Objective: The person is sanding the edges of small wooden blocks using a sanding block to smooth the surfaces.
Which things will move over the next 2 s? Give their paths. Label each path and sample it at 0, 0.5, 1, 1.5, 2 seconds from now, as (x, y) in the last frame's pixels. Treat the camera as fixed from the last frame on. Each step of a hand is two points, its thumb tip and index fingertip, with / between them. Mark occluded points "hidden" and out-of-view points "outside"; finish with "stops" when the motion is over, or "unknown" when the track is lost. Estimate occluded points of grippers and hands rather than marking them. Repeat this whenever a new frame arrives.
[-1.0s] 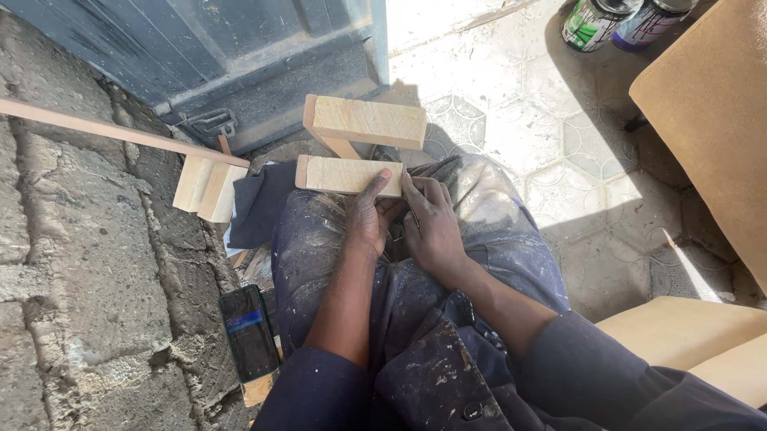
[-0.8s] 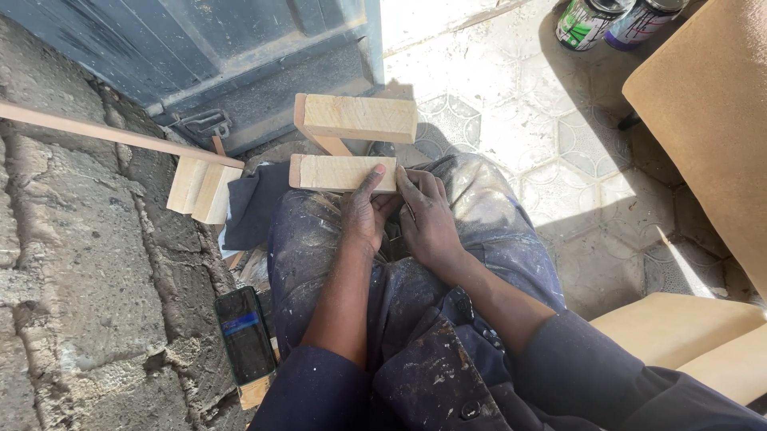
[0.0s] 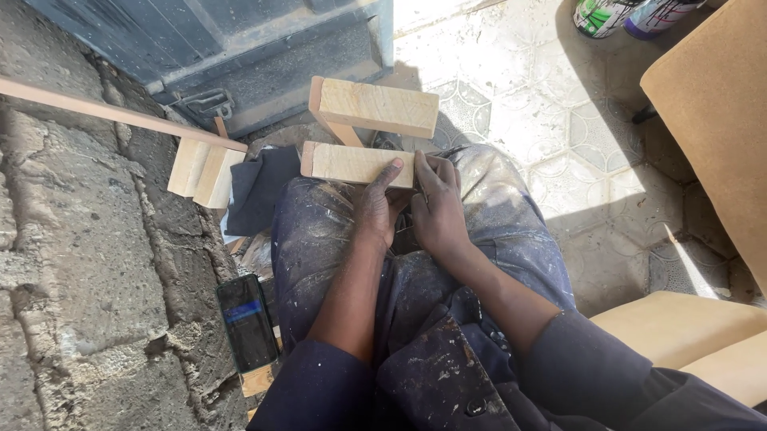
right hand: (422, 200)/(419, 149) (421, 219)/(417, 162) (418, 211)/(414, 154) (422, 216)/(418, 158) (423, 206)/(421, 152)

